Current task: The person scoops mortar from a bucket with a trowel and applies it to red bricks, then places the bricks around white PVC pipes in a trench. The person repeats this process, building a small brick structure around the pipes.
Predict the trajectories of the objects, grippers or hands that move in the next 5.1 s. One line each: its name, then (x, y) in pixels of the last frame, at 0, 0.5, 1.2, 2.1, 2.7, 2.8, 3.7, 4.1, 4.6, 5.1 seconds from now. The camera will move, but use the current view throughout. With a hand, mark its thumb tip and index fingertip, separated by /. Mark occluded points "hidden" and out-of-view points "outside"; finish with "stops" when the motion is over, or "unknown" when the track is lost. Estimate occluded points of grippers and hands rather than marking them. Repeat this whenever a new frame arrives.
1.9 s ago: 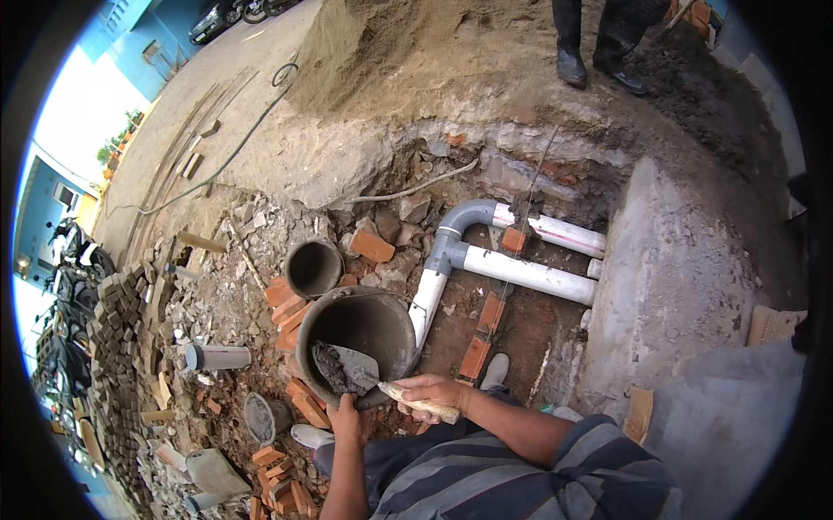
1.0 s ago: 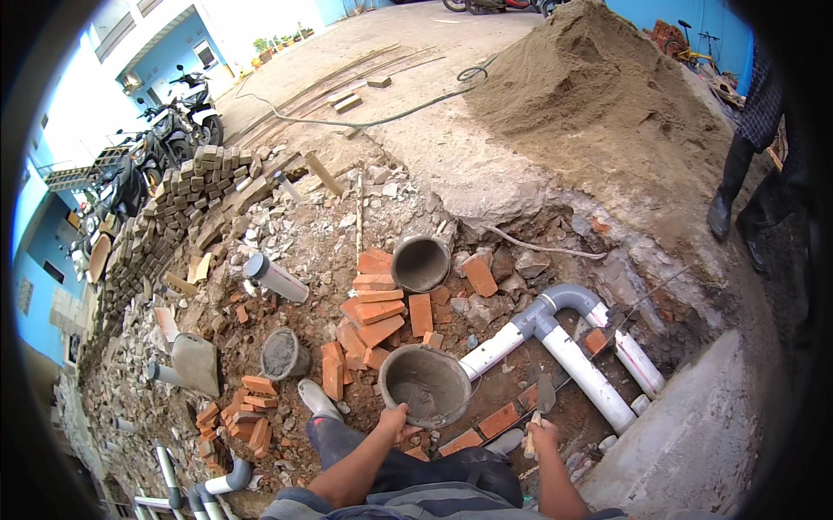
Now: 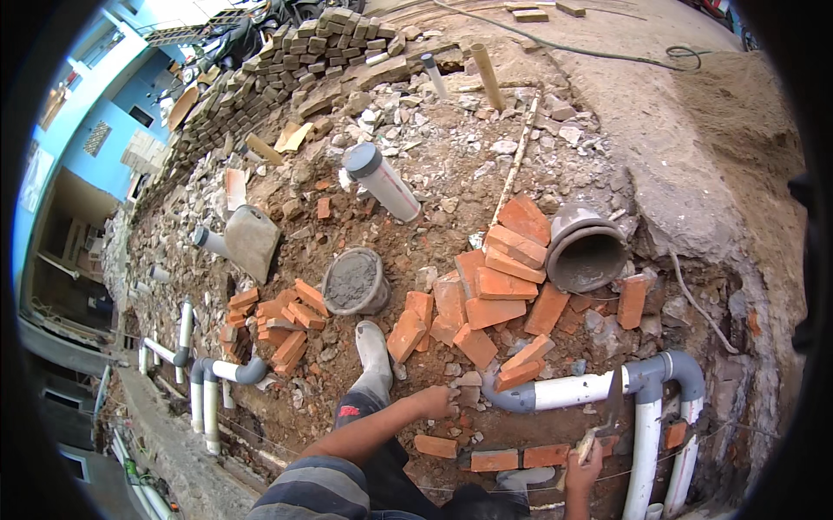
steel trowel with wooden handle: (609, 415) (467, 243) (374, 233) (315, 291) (466, 327) (513, 348) (660, 408) (634, 449) (612, 477) (589, 503)
gray bucket full of mortar: (354, 282) (354, 282) (354, 282) (350, 281) (433, 372) (469, 389) (623, 384) stops
left hand: (457, 411)/(457, 391) (477, 409)/(479, 407) (455, 389)/(462, 387) (451, 432)/(461, 428) (426, 487)/(435, 480) (434, 483)/(437, 476) (445, 468)/(450, 459) (422, 431)/(428, 409) (390, 510)/(379, 484) outside
right hand: (574, 451)/(591, 434) (458, 293)/(464, 293) (384, 259)/(387, 255) (347, 304)/(354, 299) (404, 381)/(416, 391) (451, 389)/(458, 399) (638, 389)/(637, 392) (589, 464)/(594, 464) (566, 488)/(566, 484) (576, 508)/(576, 503)

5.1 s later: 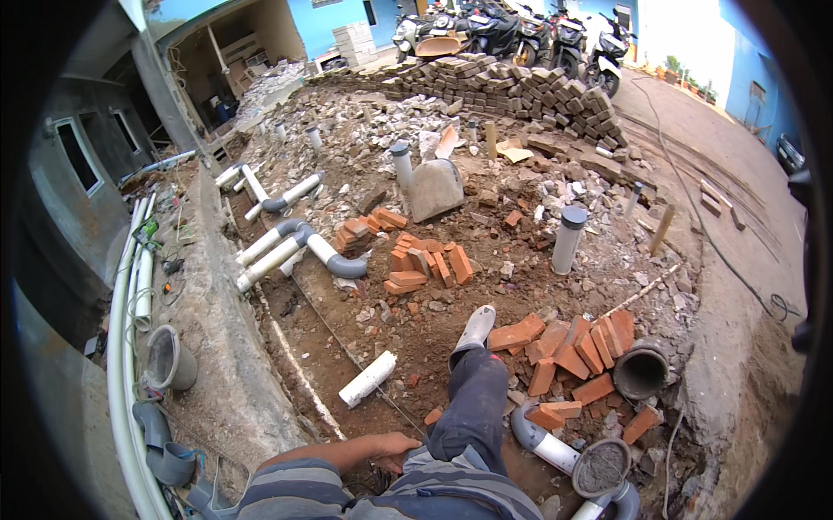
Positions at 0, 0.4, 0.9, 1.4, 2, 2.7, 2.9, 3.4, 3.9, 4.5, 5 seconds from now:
steel trowel with wooden handle: outside outside outside outside outside outside outside outside (485, 469) (478, 473) outside
left hand: (419, 445)/(417, 459) (416, 409)/(413, 416) (420, 391)/(418, 395) (440, 398)/(438, 400) (430, 396)/(428, 395) (523, 360)/(521, 358) (619, 403)/(620, 399) (560, 445)/(570, 435) (532, 445)/(541, 437) (530, 446)/(538, 438) (575, 445)/(577, 439)
right hand: (534, 519)/(535, 517) outside outside outside outside outside outside outside (472, 478)/(467, 476) (467, 477)/(459, 475) outside

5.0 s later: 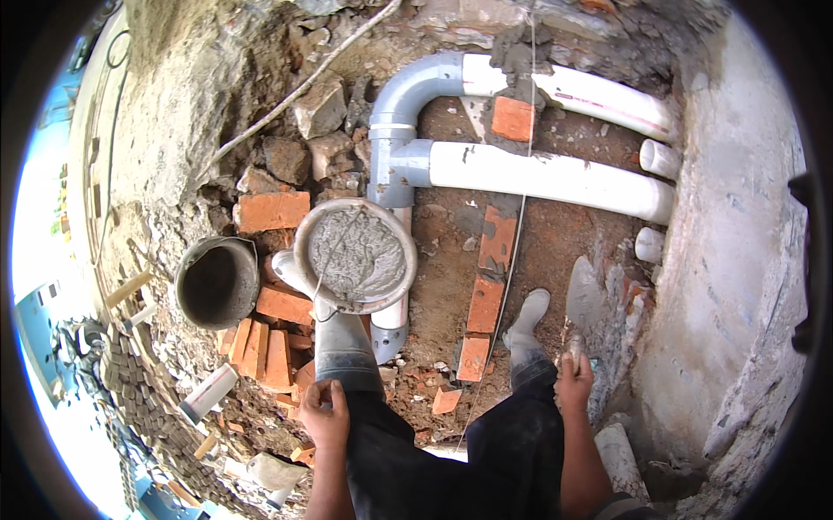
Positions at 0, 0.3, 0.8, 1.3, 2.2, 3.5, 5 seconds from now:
steel trowel with wooden handle: (582, 315) (485, 284) (386, 272) (370, 279) (371, 295) (500, 236) (498, 221)
left hand: (336, 384)/(328, 382) (315, 303)/(301, 296) (354, 307)/(344, 298) (354, 310)/(345, 288) (345, 313)/(336, 294) (325, 304)/(310, 270) (348, 300)/(348, 272)
right hand: (566, 356)/(566, 360) (505, 344)/(514, 323) (402, 304)/(419, 294) (397, 320)/(402, 299) (389, 314)/(404, 313) (486, 266)/(498, 257) (504, 242)/(508, 236)

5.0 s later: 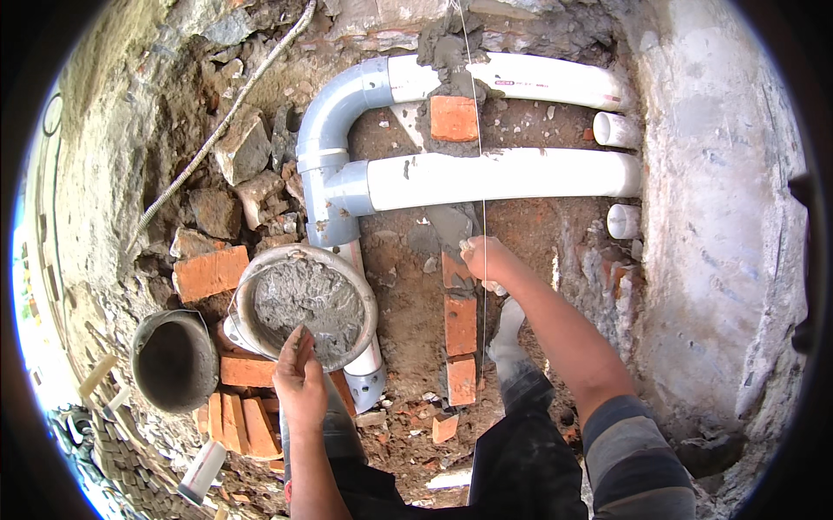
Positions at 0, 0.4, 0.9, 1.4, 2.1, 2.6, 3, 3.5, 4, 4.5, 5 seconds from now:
steel trowel with wooden handle: (457, 234) (459, 225) (474, 265) (476, 290) (488, 265) (477, 264) (525, 276) (316, 309) (334, 307) (331, 345) (499, 333)
left hand: (310, 362)/(303, 330) (311, 362)/(304, 328) (316, 360)/(311, 327) (324, 358)/(319, 324) (325, 366)/(322, 332) (322, 359)/(315, 327) (267, 356)/(238, 341) (293, 353)/(306, 347) (290, 359)/(303, 350) (277, 360)/(296, 351) (269, 353)/(279, 347)
right hand: (468, 256)/(471, 249) (472, 254)/(473, 255) (489, 282)/(478, 290) (484, 291)/(483, 301) (478, 284)/(481, 285) (483, 305)/(497, 285) (538, 352)/(549, 325) (357, 345)/(359, 324) (361, 339)/(375, 320) (359, 356)/(368, 363) (523, 376)/(519, 381)

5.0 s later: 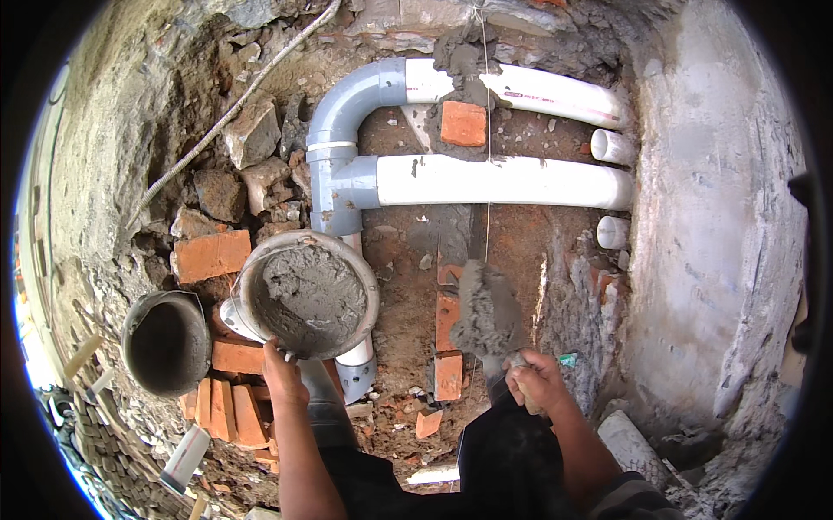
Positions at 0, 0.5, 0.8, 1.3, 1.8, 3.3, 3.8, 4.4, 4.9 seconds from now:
steel trowel with wooden handle: (495, 328) (490, 307) (469, 324) (471, 288) (466, 319) (459, 314) (493, 293) (485, 242) (401, 278)
left hand: (267, 339)/(275, 334) (270, 345)/(274, 341) (272, 344)/(276, 339) (286, 342)/(284, 338) (291, 337)/(288, 331) (300, 341)/(292, 330) (298, 342)/(291, 331) (292, 342)/(290, 335) (288, 335)/(292, 331)
right hand: (515, 369)/(511, 374) (485, 339)/(482, 335) (452, 351)/(464, 343) (482, 295)/(470, 302) (467, 341)/(463, 345) (469, 335)/(475, 325) (494, 286)/(490, 290) (507, 243)/(494, 252) (443, 331)/(445, 306)

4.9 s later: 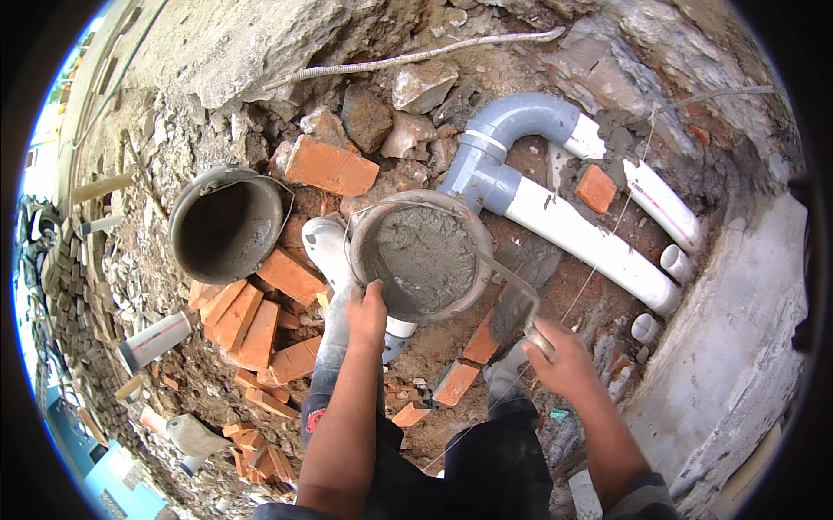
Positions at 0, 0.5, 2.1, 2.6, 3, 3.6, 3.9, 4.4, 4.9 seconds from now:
steel trowel with wooden handle: (518, 285) (445, 288) (552, 376) (474, 373) (481, 398) (524, 330) (488, 376) (473, 362) (477, 354)
gray bucket full of mortar: (420, 256) (424, 257) (404, 257) (394, 250) (395, 251) (405, 252) (411, 253) (411, 253) (399, 251)
left hand: (377, 282)/(373, 279) (387, 280)/(366, 284) (353, 286)/(356, 285) (343, 289)/(346, 287) (352, 287)/(349, 285) (363, 289)/(361, 286) (369, 292)/(371, 289) (371, 291)/(367, 287) (360, 286)/(360, 283)
right hand: (533, 342)/(540, 323) (477, 334)/(482, 318) (545, 399)/(543, 401) (452, 397)/(460, 395) (474, 414)/(465, 414) (527, 350)/(523, 349) (489, 395)/(490, 395) (472, 381)/(480, 374) (474, 364)/(475, 370)

